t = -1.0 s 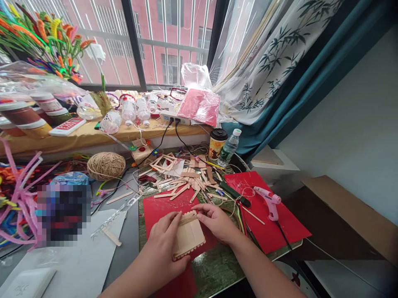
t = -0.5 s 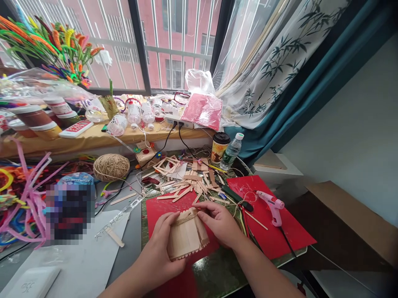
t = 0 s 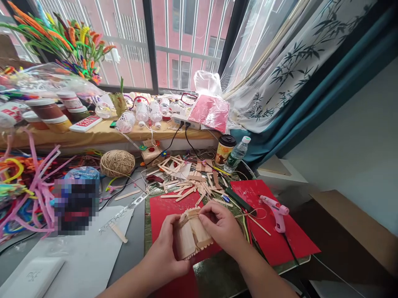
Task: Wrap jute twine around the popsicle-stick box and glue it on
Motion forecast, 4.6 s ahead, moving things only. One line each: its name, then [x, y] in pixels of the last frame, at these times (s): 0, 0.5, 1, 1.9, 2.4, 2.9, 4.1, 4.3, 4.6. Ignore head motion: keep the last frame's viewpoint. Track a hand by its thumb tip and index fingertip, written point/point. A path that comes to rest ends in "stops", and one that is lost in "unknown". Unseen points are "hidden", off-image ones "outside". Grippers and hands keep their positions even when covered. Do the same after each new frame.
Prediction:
popsicle-stick box: [192, 235] [194, 239] [190, 238] [191, 238] [193, 234] [199, 232] [195, 242] [191, 244] [190, 241]
jute twine strand: [192, 216] [194, 220] [190, 221] [188, 222] [192, 223] [197, 220] [193, 226] [189, 228] [188, 225]
left hand: [185, 257]/[182, 219] [186, 262]/[182, 220] [191, 257]/[186, 212] [190, 255]/[188, 215] [189, 253]/[188, 218] [188, 251]/[187, 217] [190, 264]/[187, 216] [191, 266]/[184, 216] [189, 259]/[185, 218]
right hand: [200, 216]/[200, 217] [201, 217]/[197, 205] [191, 219]/[188, 211] [191, 221]/[183, 214] [197, 224]/[198, 229] [207, 216]/[205, 209] [198, 224]/[193, 216] [192, 228]/[186, 220] [192, 222]/[189, 214]

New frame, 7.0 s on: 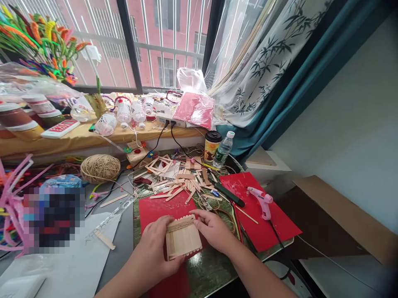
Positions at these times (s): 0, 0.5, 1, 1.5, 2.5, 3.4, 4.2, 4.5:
popsicle-stick box: [183, 238] [185, 239] [182, 239] [179, 243] [173, 236] [178, 238] [182, 236] [182, 235]
jute twine strand: [183, 224] [187, 224] [183, 222] [181, 226] [174, 221] [176, 223] [182, 223] [185, 222]
left hand: [176, 254]/[175, 221] [186, 254]/[185, 216] [181, 257]/[174, 215] [178, 271]/[168, 219] [173, 256]/[168, 213] [176, 258]/[176, 213] [171, 255]/[175, 218] [176, 261]/[181, 216]
right hand: [193, 221]/[188, 214] [190, 220]/[185, 215] [193, 218]/[189, 208] [193, 223]/[187, 214] [181, 223]/[178, 213] [178, 224]/[174, 218] [196, 220]/[192, 207] [195, 221]/[189, 212]

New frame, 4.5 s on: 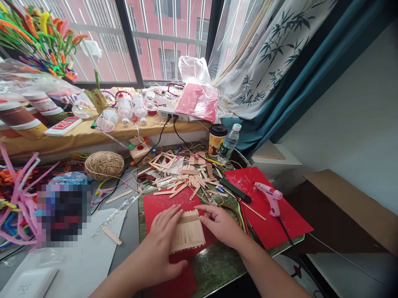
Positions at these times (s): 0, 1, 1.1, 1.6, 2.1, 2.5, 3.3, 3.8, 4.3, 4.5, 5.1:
left hand: [181, 257]/[185, 213] [182, 244]/[190, 214] [182, 244]/[191, 215] [183, 244]/[182, 209] [184, 249]/[178, 210] [187, 259]/[178, 208] [180, 253]/[176, 212] [181, 251]/[185, 211] [180, 249]/[185, 212] [178, 247]/[184, 212] [183, 252]/[184, 215]
right hand: [200, 217]/[194, 208] [196, 221]/[187, 217] [197, 222]/[187, 217] [198, 215]/[196, 215] [196, 215]/[192, 204] [191, 218]/[190, 212] [193, 221]/[193, 215] [194, 222]/[192, 215] [202, 218]/[200, 205] [201, 216]/[196, 208] [195, 223]/[190, 212]

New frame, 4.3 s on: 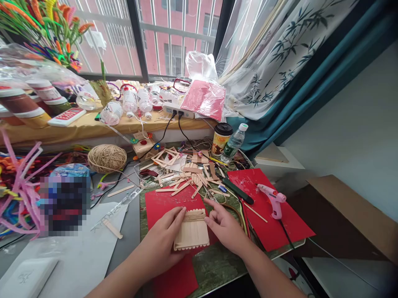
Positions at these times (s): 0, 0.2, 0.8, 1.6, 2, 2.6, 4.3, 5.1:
popsicle-stick box: [192, 230] [192, 230] [190, 237] [184, 235] [188, 234] [191, 229] [186, 234] [186, 235]
jute twine strand: [194, 217] [195, 217] [190, 222] [187, 217] [184, 217] [191, 216] [188, 217] [189, 219]
left hand: [181, 246]/[188, 210] [180, 244]/[187, 209] [185, 250]/[187, 213] [192, 260]/[186, 212] [187, 264]/[178, 204] [180, 250]/[182, 212] [185, 261]/[176, 208] [187, 257]/[191, 217]
right hand: [205, 216]/[203, 203] [204, 214]/[199, 206] [199, 221]/[193, 210] [197, 220]/[191, 209] [190, 218]/[183, 209] [204, 217]/[202, 214] [201, 220]/[192, 204] [192, 224]/[186, 210]

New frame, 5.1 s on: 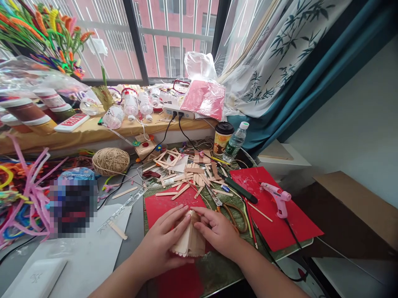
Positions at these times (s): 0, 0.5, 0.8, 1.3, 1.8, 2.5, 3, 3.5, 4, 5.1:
left hand: [190, 257]/[193, 217] [182, 248]/[180, 209] [183, 249]/[180, 210] [180, 246]/[179, 208] [195, 243]/[197, 209] [190, 243]/[183, 207] [201, 256]/[191, 208] [188, 256]/[180, 202] [177, 247]/[183, 211] [188, 253]/[187, 210]
right hand: [195, 224]/[189, 211] [192, 222]/[186, 218] [201, 220]/[198, 216] [204, 217]/[198, 206] [203, 216]/[196, 207] [211, 215]/[205, 202] [204, 222]/[195, 209] [190, 221]/[184, 206] [208, 222]/[207, 226] [204, 221]/[198, 205]

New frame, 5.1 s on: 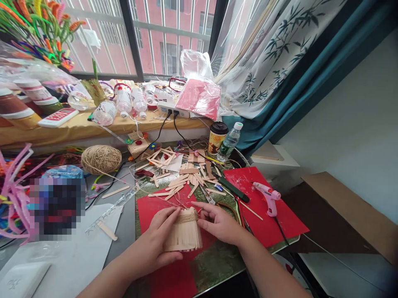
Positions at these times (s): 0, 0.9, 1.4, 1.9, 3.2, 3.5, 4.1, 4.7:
popsicle-stick box: [184, 231] [181, 233] [172, 234] [173, 232] [181, 228] [186, 225] [184, 226] [183, 229]
jute twine strand: [189, 216] [182, 218] [175, 220] [173, 219] [185, 217] [193, 216] [186, 215] [182, 216]
left hand: [179, 252]/[180, 209] [178, 256]/[180, 211] [176, 257]/[175, 208] [176, 261]/[172, 209] [171, 248]/[177, 208] [184, 248]/[191, 213] [178, 246]/[178, 203] [183, 255]/[179, 211]
right hand: [196, 220]/[191, 204] [188, 219]/[186, 209] [180, 222]/[174, 209] [179, 221]/[175, 210] [201, 218]/[200, 223] [200, 218]/[199, 224] [195, 216]/[191, 220] [192, 217]/[189, 204]

